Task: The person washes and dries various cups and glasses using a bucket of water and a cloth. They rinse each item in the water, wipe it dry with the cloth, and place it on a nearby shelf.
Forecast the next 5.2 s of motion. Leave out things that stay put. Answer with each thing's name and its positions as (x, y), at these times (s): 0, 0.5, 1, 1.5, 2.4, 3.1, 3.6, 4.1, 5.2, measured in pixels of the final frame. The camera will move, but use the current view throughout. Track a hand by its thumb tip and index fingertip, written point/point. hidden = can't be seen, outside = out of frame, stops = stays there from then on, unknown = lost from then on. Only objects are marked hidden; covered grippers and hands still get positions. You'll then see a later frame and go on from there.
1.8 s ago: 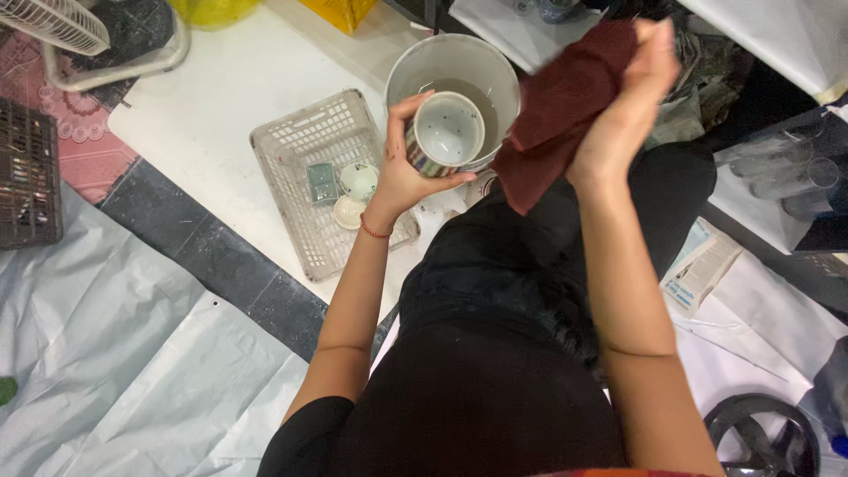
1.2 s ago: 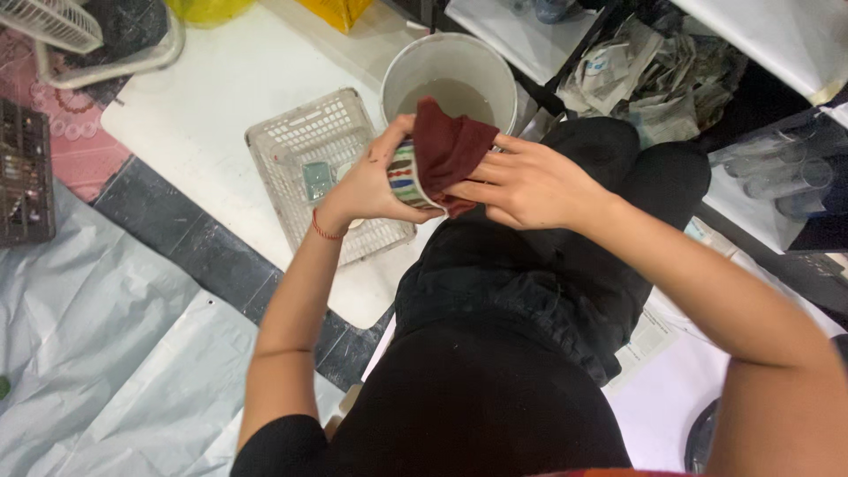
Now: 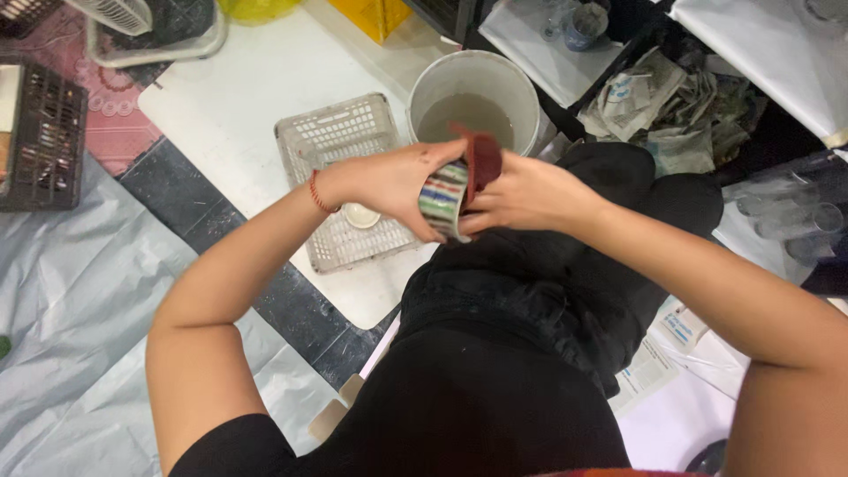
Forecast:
striped ceramic cup: (445, 199) (448, 168) (436, 182) (439, 195) (560, 176) (628, 193) (674, 56) (689, 23) hidden
maroon cloth: (482, 162) (480, 172) (495, 197) (515, 175) (634, 140) (714, 156) (696, 139) (669, 86) (517, 132)
left hand: (437, 244)/(484, 162) (448, 188)/(474, 159) (461, 218)/(428, 153) (473, 199)/(424, 155) (552, 209)/(550, 132) (611, 192)/(658, 139) (665, 62)/(669, 93) (690, 15)/(673, 61) (488, 148)/(491, 147)
right hand: (491, 210)/(462, 214) (459, 201)/(457, 177) (516, 200)/(495, 172) (584, 183)/(519, 142) (571, 192)/(616, 162) (683, 180)/(683, 176) (692, 125)/(743, 98) (677, 69)/(707, 52) (542, 129)/(541, 130)

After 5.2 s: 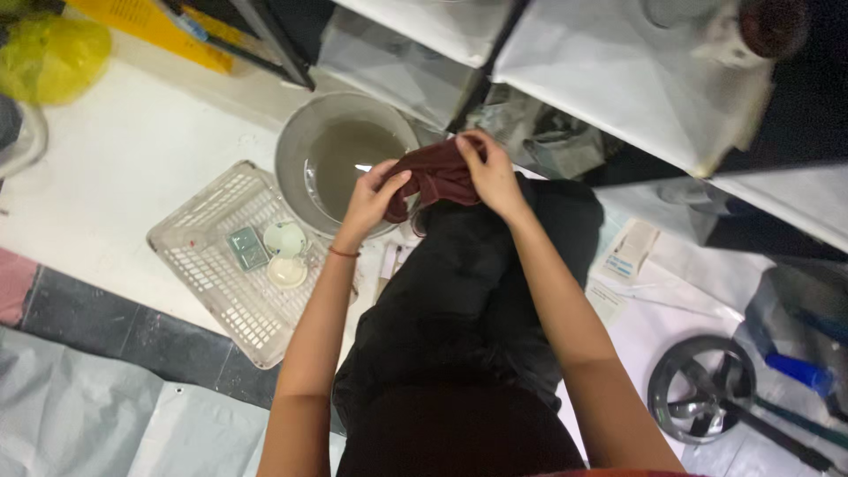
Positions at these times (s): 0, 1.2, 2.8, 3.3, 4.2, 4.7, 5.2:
maroon cloth: (436, 176) (417, 172) (410, 190) stops
blue patterned cup with white interior: hidden hidden hidden (439, 77) (438, 94) (363, 167) (377, 203)
left hand: (406, 176)/(409, 167) (421, 183)/(415, 158) (407, 59)/(402, 73) unknown
right hand: (461, 141)/(460, 137) (439, 181)/(439, 159) (419, 121)/(415, 94) (439, 111)/(437, 88) (433, 97)/(440, 89) (375, 145)/(371, 162) (372, 196)/(380, 199)

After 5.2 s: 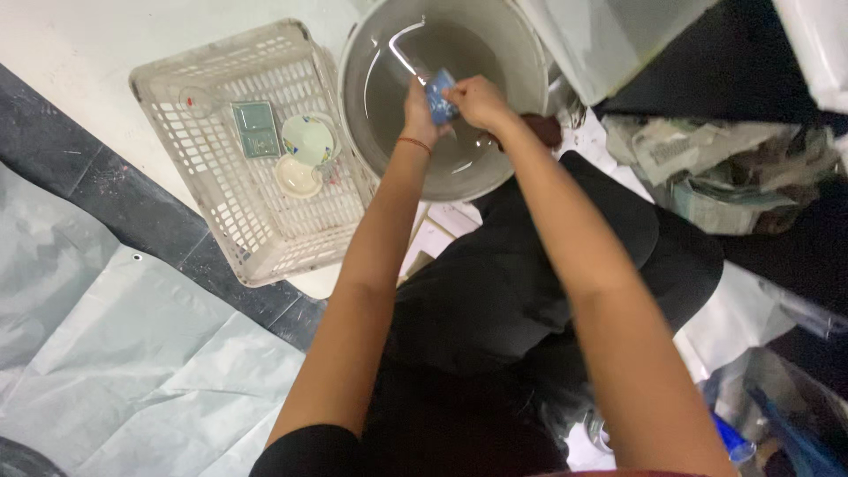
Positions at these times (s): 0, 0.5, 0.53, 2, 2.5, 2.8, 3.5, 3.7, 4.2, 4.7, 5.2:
left hand: (410, 70)/(435, 74) (427, 74)/(436, 80) (432, 71)/(437, 76) (433, 107)/(434, 117) (434, 90)/(433, 100) (435, 92)/(433, 94) (429, 100)/(424, 80) (435, 89)/(425, 85) (441, 95)/(430, 79) (432, 97)/(432, 95) (431, 84)/(421, 65)
right hand: (443, 88)/(447, 94) (424, 117)/(419, 103) (424, 116)/(415, 100) (445, 95)/(444, 70) (450, 80)/(457, 66) (446, 95)/(435, 84) (445, 89)/(450, 78) (442, 84)/(443, 75) (450, 78)/(453, 60) (452, 82)/(457, 84) (455, 87)/(457, 88)

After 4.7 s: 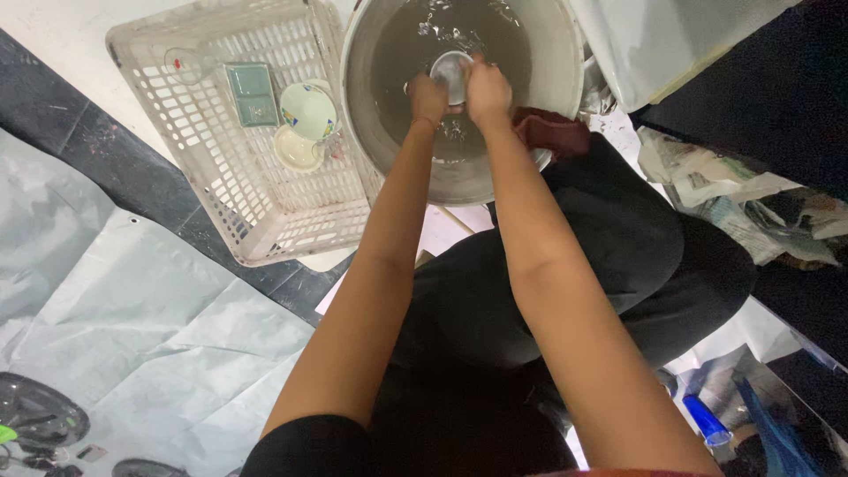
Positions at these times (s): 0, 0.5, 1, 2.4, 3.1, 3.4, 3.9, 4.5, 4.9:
maroon cloth: (550, 133) (550, 133) (550, 133) (445, 120) (451, 79) (449, 81) (504, 71) (517, 121) (509, 140)
blue patterned cup with white interior: (452, 77) (455, 72) (453, 44) hidden (430, 97) (433, 103) (421, 90) (439, 107) (442, 148)
left hand: (444, 82)/(444, 79) (444, 68)/(434, 45) (461, 60)/(484, 23) (419, 66)/(454, 63) (421, 72)/(425, 71) (430, 61)/(436, 61) (402, 46)/(430, 50) (415, 64)/(441, 68) (435, 97)/(449, 107)
right hand: (467, 67)/(472, 69) (470, 73)/(472, 74) (502, 90)/(527, 40) (475, 136)/(463, 88) (463, 82)/(456, 79) (455, 94)/(449, 74) (583, 29)/(545, 20) (534, 49)/(546, 60) (482, 92)/(519, 62)

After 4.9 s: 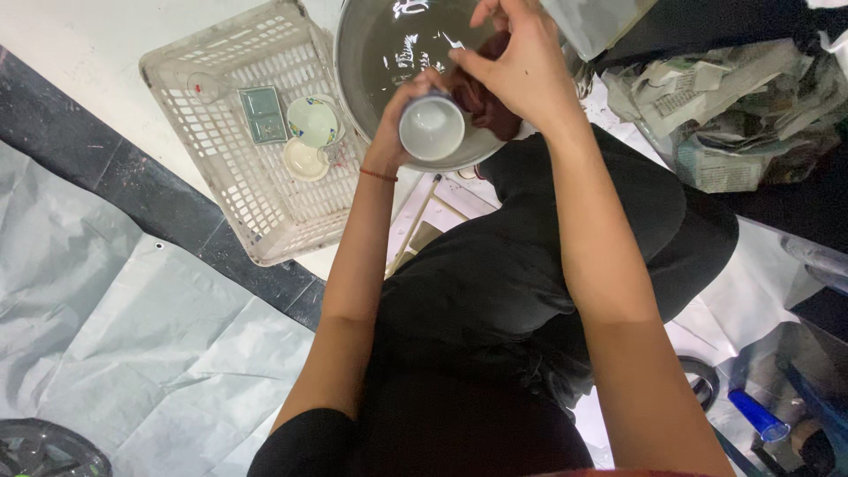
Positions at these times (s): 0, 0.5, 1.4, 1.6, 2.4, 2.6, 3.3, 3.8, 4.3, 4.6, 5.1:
maroon cloth: (485, 93) (462, 72) (401, 100) (397, 102) (431, 67) (436, 67) (443, 70) (444, 60) (438, 51) (427, 28) (434, 23)
blue patterned cup with white interior: (432, 126) (401, 102) (401, 90) (400, 89) (431, 67) (435, 67) (443, 65) (444, 59) (438, 51) (427, 28) (434, 23)
left hand: (421, 79)/(434, 88) (375, 62)/(397, 65) (394, 81)/(410, 46) (408, 89)/(409, 48) (463, 82)/(424, 14) (464, 85)/(433, 31) (461, 118)/(457, 75) (463, 106)/(457, 74) (451, 78)/(450, 57) (447, 67)/(439, 24) (461, 54)/(453, 15)
right hand: (457, 55)/(485, 24) (467, 91)/(490, 56) (396, 118)/(403, 18) (402, 134)/(396, 35) (427, 97)/(420, 35) (430, 93)/(423, 32) (436, 91)/(424, 33) (437, 88)/(428, 31) (425, 86)/outside (386, 79)/outside (405, 77)/outside

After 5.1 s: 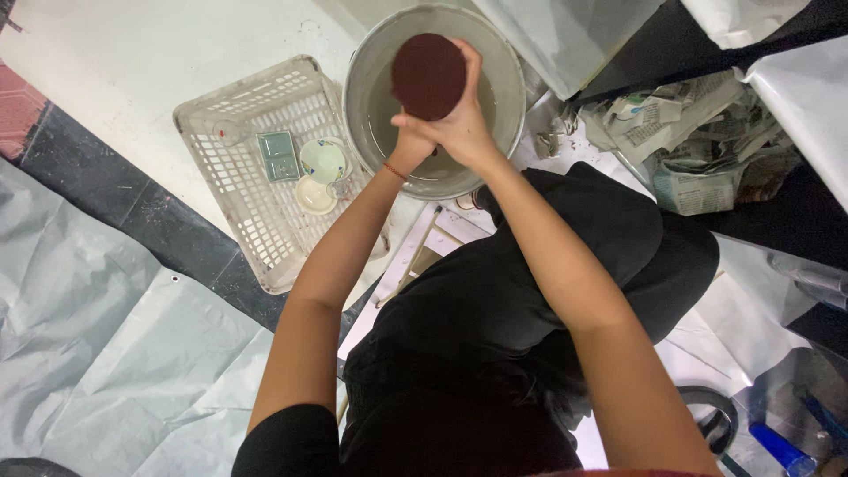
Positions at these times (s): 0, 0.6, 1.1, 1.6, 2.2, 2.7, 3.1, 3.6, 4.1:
maroon cloth: (428, 77) (375, 70) (363, 72) (368, 72) (387, 66) (357, 50) (401, 54) (430, 88) (382, 79)
blue patterned cup with white interior: (428, 77) (372, 69) (361, 71) (366, 72) (387, 64) (357, 50) (401, 54) (430, 88) (381, 78)
left hand: (454, 102)/(445, 70) (427, 63)/(435, 87) (420, 72)/(414, 101) (409, 65)/(410, 71) (438, 73)/(448, 52) (402, 62)/(406, 49) (435, 83)/(407, 63) (443, 121)/(444, 91) (427, 88)/(433, 92)
right hand: (403, 122)/(450, 43) (433, 112)/(437, 81) (420, 105)/(408, 117) (420, 136)/(426, 74) (418, 106)/(410, 92) (405, 133)/(433, 59) (416, 98)/(424, 60) (420, 146)/(419, 130) (418, 141)/(429, 106)

